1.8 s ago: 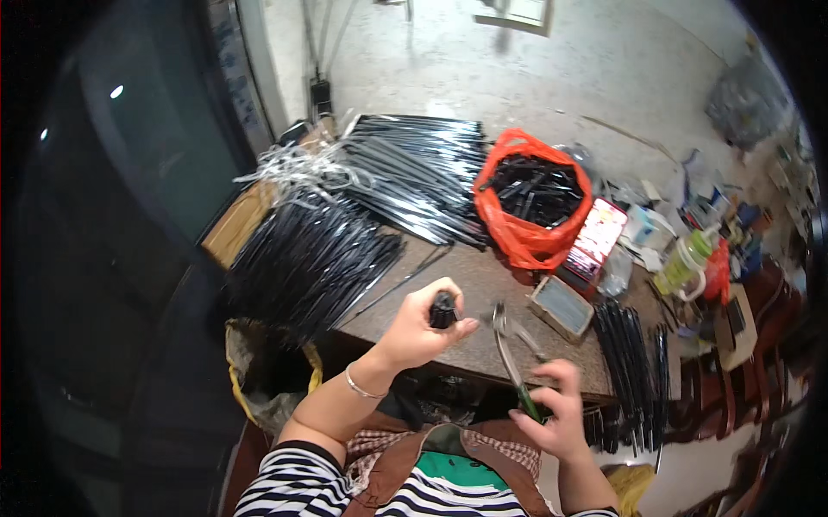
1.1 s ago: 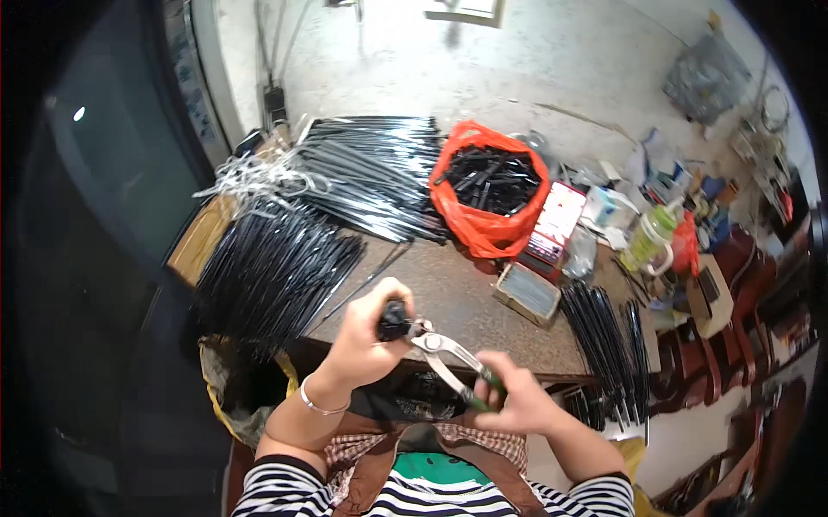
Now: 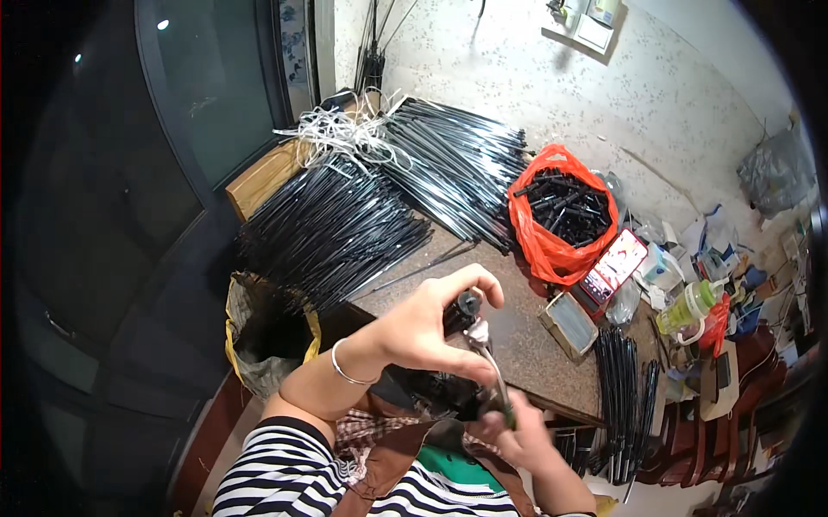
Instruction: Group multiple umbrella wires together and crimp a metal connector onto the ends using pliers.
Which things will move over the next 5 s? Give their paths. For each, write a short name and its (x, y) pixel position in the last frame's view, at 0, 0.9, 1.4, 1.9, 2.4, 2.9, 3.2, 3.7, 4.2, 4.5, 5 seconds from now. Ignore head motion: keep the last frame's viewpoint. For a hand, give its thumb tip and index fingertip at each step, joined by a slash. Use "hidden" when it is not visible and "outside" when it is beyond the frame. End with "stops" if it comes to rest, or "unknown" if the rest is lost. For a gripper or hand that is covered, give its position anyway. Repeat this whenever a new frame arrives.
green-handled pliers: (493, 372) (514, 365) (566, 340) (587, 373) stops
umbrella shaft with black ribs: (462, 311) (489, 308) (499, 279) (507, 268) (570, 272) (588, 289) (599, 250) (631, 292) (640, 275) (609, 278) (618, 288)
black plastic umbrella runner: hidden hidden hidden hidden hidden hidden hidden (588, 187) (628, 162) (705, 176) (679, 212)
left hand: (501, 377)/(503, 323) (539, 339)/(523, 295) (536, 317)/(536, 285) (538, 306)/(537, 277) (524, 255)/(532, 241) (587, 323)/(598, 289) (608, 265)/(609, 238) (591, 203)/(588, 194) (629, 193)/(628, 155) (707, 214)/(709, 147) (665, 251)/(699, 182)
right hand: (516, 423)/(516, 395) (507, 414)/(509, 401) (569, 373)/(586, 366) (635, 304)/(649, 281) (605, 317)/(595, 303) (571, 328)/(575, 306) (615, 292)/(630, 277) (619, 312)/(634, 303) (637, 298)/(639, 289) (605, 304)/(613, 294) (600, 290)/(608, 281)

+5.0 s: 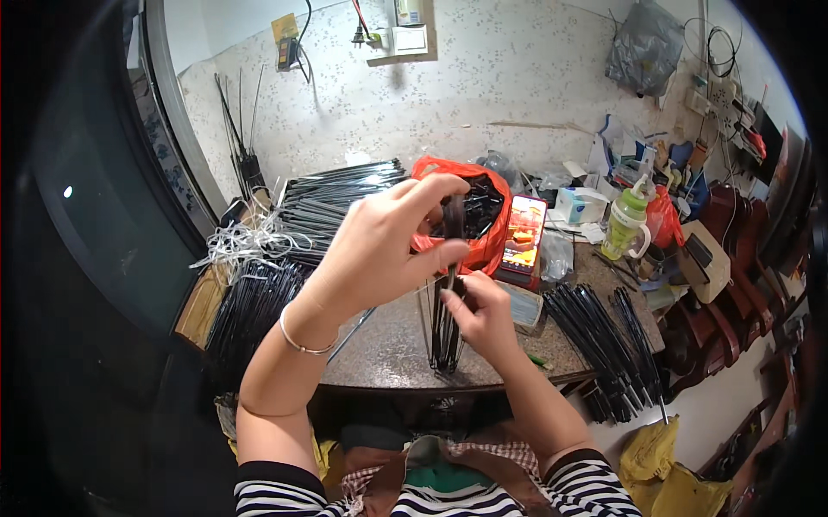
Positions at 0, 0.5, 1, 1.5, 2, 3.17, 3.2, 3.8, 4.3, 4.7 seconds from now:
umbrella shaft with black ribs: (448, 310) (420, 303) (435, 294) (445, 308) (459, 322) (424, 319) (426, 318) (419, 340) (411, 331) (418, 338)
black plastic umbrella runner: (453, 220) (415, 267) (435, 282) (446, 299) (463, 317) (423, 313) (427, 312) (420, 336) (411, 329) (417, 337)
left hand: (463, 261)/(461, 176) (433, 306)/(415, 274) (441, 311)/(428, 275) (457, 341)/(444, 307) (448, 347)/(449, 337) (431, 337)/(428, 308) (430, 336)/(426, 308) (434, 361)/(434, 329) (437, 353)/(432, 322) (453, 367)/(444, 335)
right hand: (455, 309)/(459, 298) (436, 328)/(448, 315) (456, 311)/(454, 291) (454, 330)/(461, 295) (469, 347)/(476, 316) (452, 337)/(451, 327) (448, 337)/(449, 326) (444, 356)/(447, 346) (437, 352)/(438, 344) (436, 356)/(443, 346)

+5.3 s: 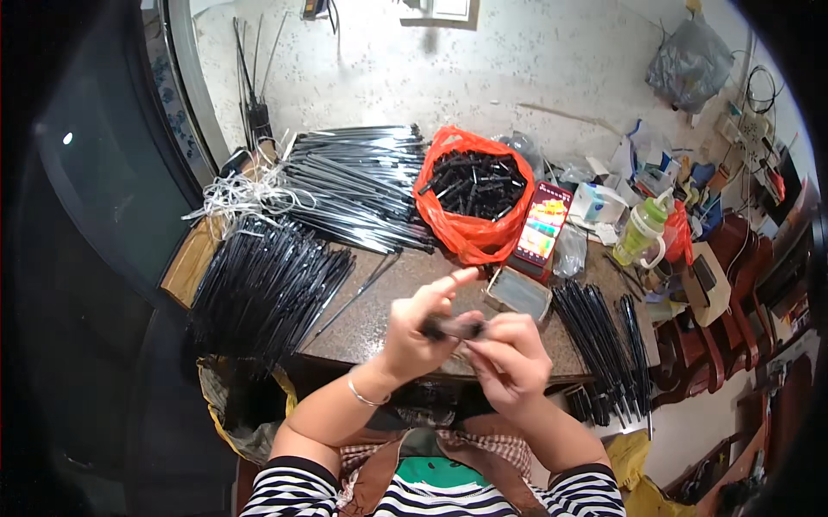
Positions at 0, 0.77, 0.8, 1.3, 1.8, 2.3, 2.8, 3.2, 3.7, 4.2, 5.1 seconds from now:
green-handled pliers: (500, 357) (464, 352) (458, 358) (448, 393) (443, 393) (458, 395) (462, 383) (451, 373) (473, 335) (484, 323) (487, 332)
umbrella shaft with black ribs: (446, 328) (370, 315) (367, 315) (382, 325) (371, 325) (407, 328) (399, 325) (393, 326) (407, 314) (421, 339) (638, 337)
black plastic umbrella runner: (435, 328) (347, 328) (342, 329) (351, 336) (359, 326) (367, 344) (362, 339) (359, 338) (391, 322) (438, 335) hidden
left hand: (476, 327)/(472, 290) (402, 379)/(400, 302) (399, 390)/(397, 303) (388, 418)/(422, 320) (401, 374)/(414, 328) (411, 422)/(414, 356) (421, 395)/(404, 351) (425, 371)/(412, 348) (439, 345)/(426, 294) (490, 357)/(480, 315) (403, 338)/(398, 323)
right hand: (482, 364)/(487, 355) (482, 426)/(485, 413) (479, 429)/(484, 416) (486, 442)/(466, 440) (468, 451)/(453, 441) (445, 453)/(439, 432) (450, 440)/(428, 403) (429, 438)/(425, 432) (480, 389)/(480, 380) (509, 358)/(526, 343) (631, 312)/(639, 302)

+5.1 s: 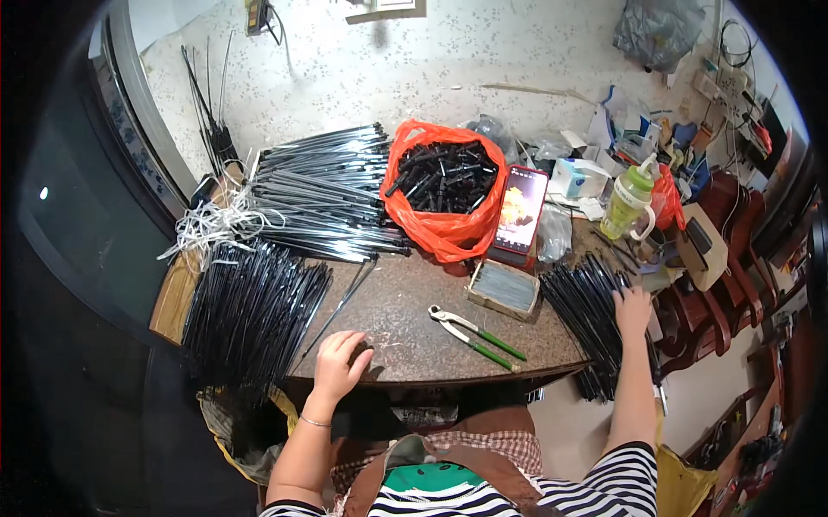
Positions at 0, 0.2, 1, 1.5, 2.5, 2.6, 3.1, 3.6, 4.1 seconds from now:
left hand: (376, 366)/(368, 351) (350, 347)/(343, 336) (333, 333)/(336, 326) (305, 326)/(284, 304) (297, 328)/(284, 313) (299, 328)/(290, 316) (298, 326)/(287, 311) (296, 324)/(289, 309) (304, 330)/(297, 320)
right hand: (621, 304)/(629, 292) (554, 273)/(566, 263) (514, 249)/(533, 255) (516, 246)/(535, 252) (516, 246)/(535, 250) (516, 246)/(535, 250) (519, 245)/(538, 248) (537, 235)/(543, 222) (535, 234)/(541, 209)

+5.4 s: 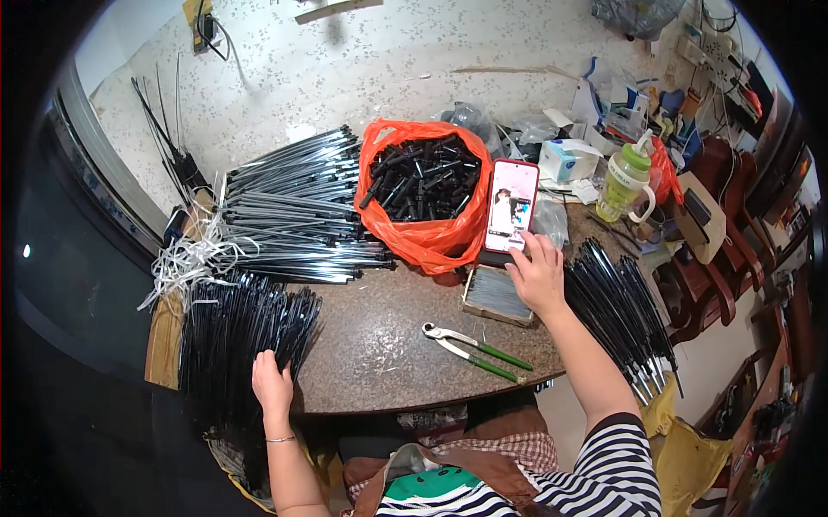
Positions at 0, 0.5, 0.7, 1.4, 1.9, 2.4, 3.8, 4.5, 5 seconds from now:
bunch of black umbrella ribs: hidden hidden (258, 375) outside (382, 463) (385, 411) (356, 443) (373, 430) (441, 398)
left hand: (295, 380)/(283, 374) (294, 388)/(283, 382) (274, 384)/(263, 375) outside (405, 463)/(399, 444) (421, 493)/(427, 503) (329, 442)/(328, 432) (316, 372)/(321, 365) (344, 318)/(348, 327)
right hand: (520, 281)/(524, 264) (493, 320)/(493, 300) (466, 398)/(451, 387) (479, 456)/(468, 440) (341, 490)/(351, 468) (386, 422)/(394, 389) outside outside outside

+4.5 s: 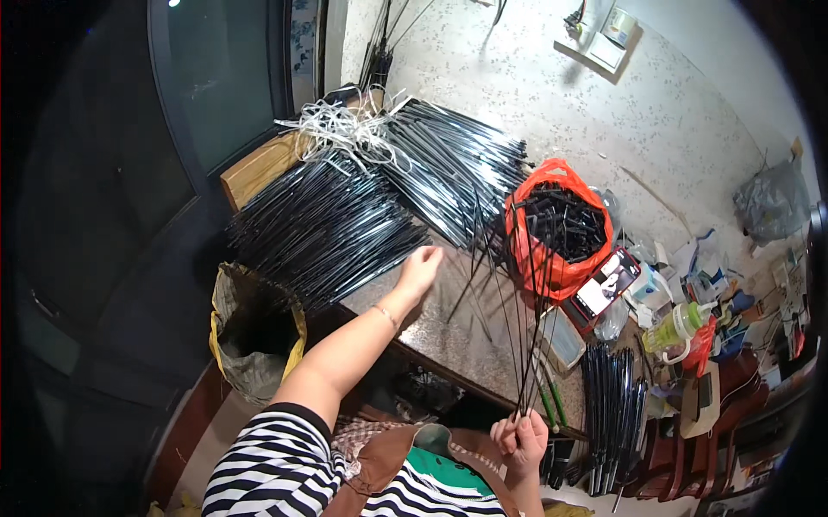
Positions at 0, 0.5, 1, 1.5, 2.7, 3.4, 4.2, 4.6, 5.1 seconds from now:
bunch of black umbrella ribs: (520, 310) (579, 314) (560, 298) (445, 199) (448, 227) (505, 329) (494, 331) (493, 325) (487, 326)
left hand: (452, 261)/(450, 261) (491, 245)/(482, 255) (563, 281)/(565, 304) (484, 174)/(497, 174) (469, 253)/(475, 248) (487, 380)/(492, 367) (506, 359)/(510, 358) (506, 351)/(512, 345) (504, 342)/(509, 340)
right hand: (537, 431)/(520, 441) (580, 459)/(567, 463) (540, 420)/(528, 422) (509, 418)/(506, 419) (493, 340)/(494, 340) (527, 306)/(522, 309) (523, 343)/(532, 309) (519, 329)/(524, 304) (469, 384)/(466, 379)

